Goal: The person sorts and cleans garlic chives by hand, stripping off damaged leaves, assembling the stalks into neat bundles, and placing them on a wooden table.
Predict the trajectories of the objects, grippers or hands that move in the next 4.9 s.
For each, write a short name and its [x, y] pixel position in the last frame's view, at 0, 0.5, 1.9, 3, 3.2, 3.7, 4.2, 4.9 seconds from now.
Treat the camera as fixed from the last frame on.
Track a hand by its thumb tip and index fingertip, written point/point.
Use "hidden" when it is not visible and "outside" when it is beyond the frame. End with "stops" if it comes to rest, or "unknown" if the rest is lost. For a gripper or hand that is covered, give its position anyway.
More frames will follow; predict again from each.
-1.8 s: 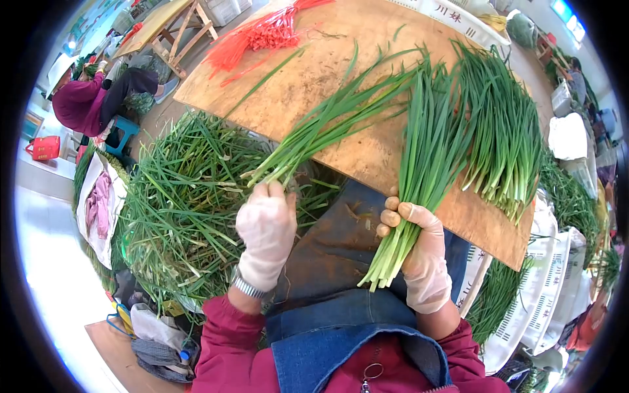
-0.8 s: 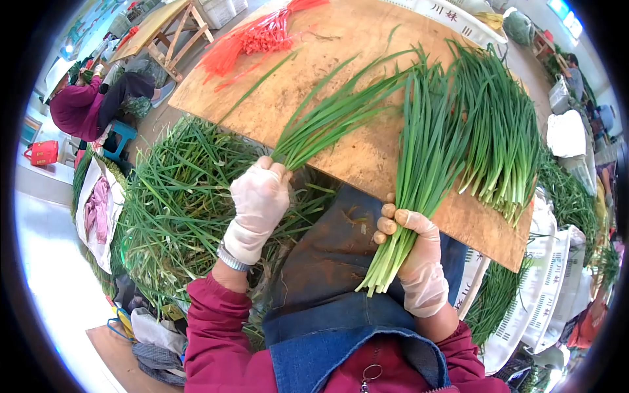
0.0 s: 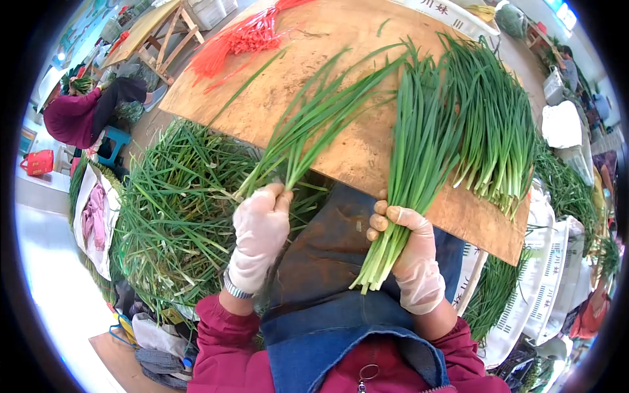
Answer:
bundle of cleaned garlic chives: [415, 175] [400, 179] [405, 177] [407, 173] [405, 173] [410, 173] [349, 176] [351, 177]
small bunch of loose garlic chives: [314, 123] [308, 133] [305, 132] [352, 160] [373, 187] hidden hidden hidden
left hand: [287, 194]/[280, 186] [347, 249]/[346, 249] [265, 200]/[254, 194] [326, 222]/[326, 205] [351, 236]/[350, 224] [338, 239]/[344, 227] [345, 221]/[339, 204] [348, 231]/[348, 206]
right hand: [394, 210]/[386, 195] [375, 214]/[362, 200] [384, 211]/[373, 203] [382, 212]/[371, 205] [382, 213]/[374, 203] [397, 214]/[386, 203] [319, 241]/[319, 229] [354, 194]/[353, 191]

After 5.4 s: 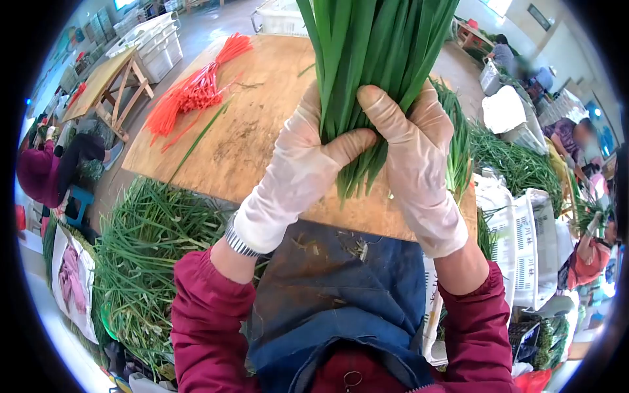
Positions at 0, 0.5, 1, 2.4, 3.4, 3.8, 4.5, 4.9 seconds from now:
bundle of cleaned garlic chives: [364, 69] [421, 72] [474, 133] [435, 138] hidden hidden hidden hidden
left hand: [372, 135]/[350, 78] [418, 106]/[416, 87] [489, 119]/[459, 129] [388, 139]/[389, 135] [410, 257]/[410, 259] [420, 270]/[420, 271] stops
right hand: [369, 92]/[375, 64] [426, 79]/[420, 70] [483, 117]/[477, 123] [455, 130]/[455, 130] [513, 285]/[509, 284] [445, 326]/[447, 329] [438, 325]/[439, 326] [458, 326]/[479, 323]

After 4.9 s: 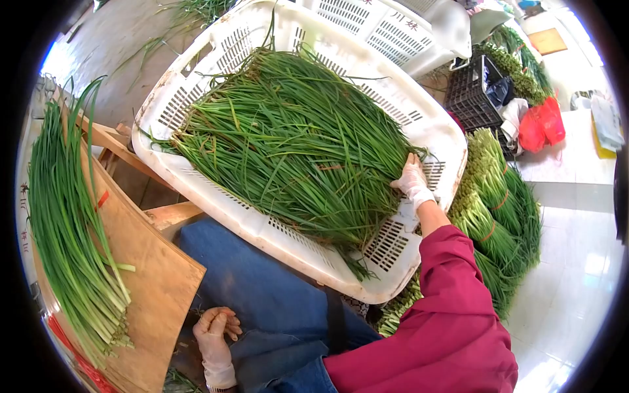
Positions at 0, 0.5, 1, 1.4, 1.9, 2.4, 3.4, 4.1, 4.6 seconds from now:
left hand: [221, 311]/[230, 313] [224, 306]/[233, 312] [223, 306]/[233, 311] [223, 307]/[232, 312] [224, 309]/[233, 312] [224, 319]/[235, 318] outside unknown
right hand: [392, 185]/[413, 152] [394, 177]/[407, 154] [410, 158]/[411, 150] [414, 158]/[416, 149] [392, 173]/[395, 167] [415, 153]/[417, 151] unknown

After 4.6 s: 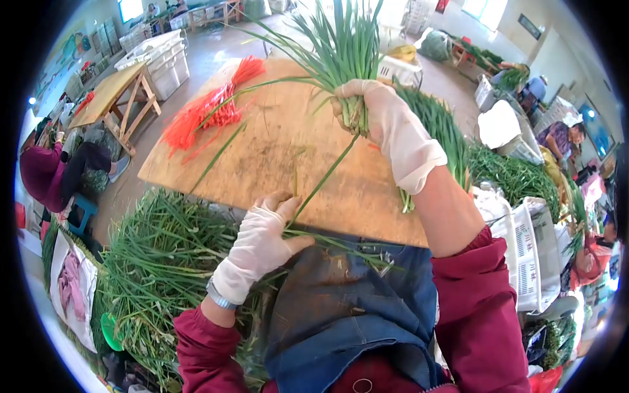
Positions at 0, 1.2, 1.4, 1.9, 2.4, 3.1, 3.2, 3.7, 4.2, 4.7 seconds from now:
bunch of untrimmed garlic chives: [346, 54] [334, 161] [319, 184] [315, 192] [286, 232] [298, 155] [300, 101] [310, 29] [328, 7] [332, 15]
left hand: [303, 240]/[296, 198] [106, 203]/[104, 197] [270, 240]/[267, 220] [229, 309]/[230, 284] [281, 243]/[279, 237] [295, 221]/[280, 178] [302, 160]/[285, 110] [319, 68]/[303, 40] [341, 40]/[321, 15] [322, 11]/[317, 4]
right hand: [341, 91]/[339, 95] [320, 204]/[309, 207] [302, 234]/[294, 241] [300, 246]/[295, 249] [268, 325]/[254, 315] [299, 173]/[291, 162] [305, 100]/[296, 88] [308, 34]/[314, 25] outside outside

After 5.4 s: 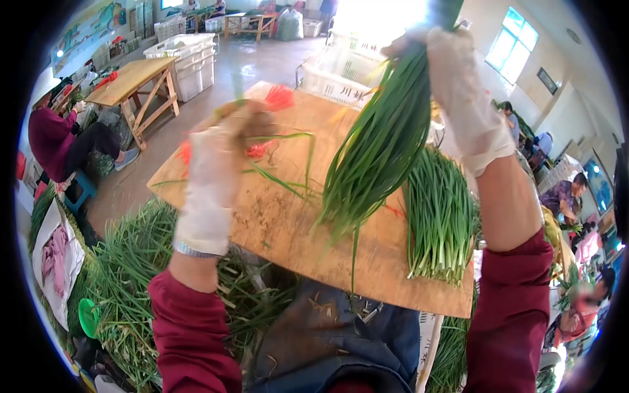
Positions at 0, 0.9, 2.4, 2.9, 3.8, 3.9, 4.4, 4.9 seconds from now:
bunch of untrimmed garlic chives: [388, 133] [385, 135] [321, 222] [331, 228] [336, 235] [337, 237] [327, 247] [332, 247]
left hand: [245, 109]/[259, 104] [323, 191]/[312, 154] [151, 326]/[156, 324] [213, 277]/[214, 266] [178, 291]/[175, 275] [224, 275]/[222, 263] [241, 277]/[237, 274] [269, 280]/[264, 259]
right hand: [408, 30]/[398, 39] [407, 40]/[401, 48] [391, 155]/[384, 160] [405, 157]/[399, 159] [414, 152]/[408, 155] [418, 151]/[411, 155] [423, 153]/[413, 154] [423, 152]/[412, 152]

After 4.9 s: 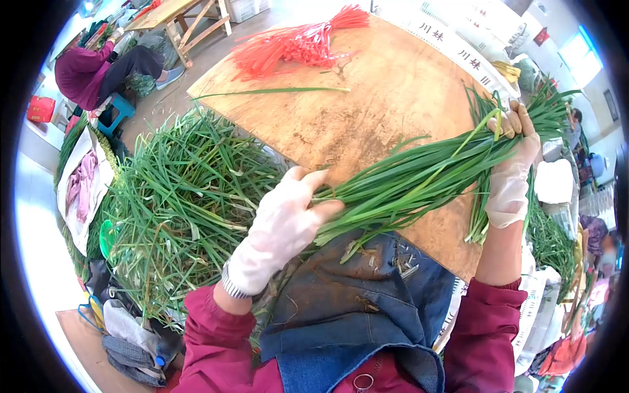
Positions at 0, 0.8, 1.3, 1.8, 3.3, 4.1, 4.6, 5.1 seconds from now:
bunch of untrimmed garlic chives: [413, 182] [398, 169] [408, 165] [401, 169] [393, 173] [399, 170] [382, 169] [390, 154]
left hand: [325, 209]/[324, 181] [270, 216]/[270, 207] [352, 204]/[347, 186] [326, 214]/[338, 187] [157, 227]/[158, 221] [333, 239]/[332, 228] [316, 223]/[317, 224] [330, 245]/[337, 231]
right hand: [524, 107]/[513, 102] [491, 106]/[487, 108] [492, 114]/[484, 118] [483, 122]/[476, 125] [486, 118]/[478, 120] [482, 118]/[483, 122] [469, 114]/[459, 116] [490, 133]/[480, 129]

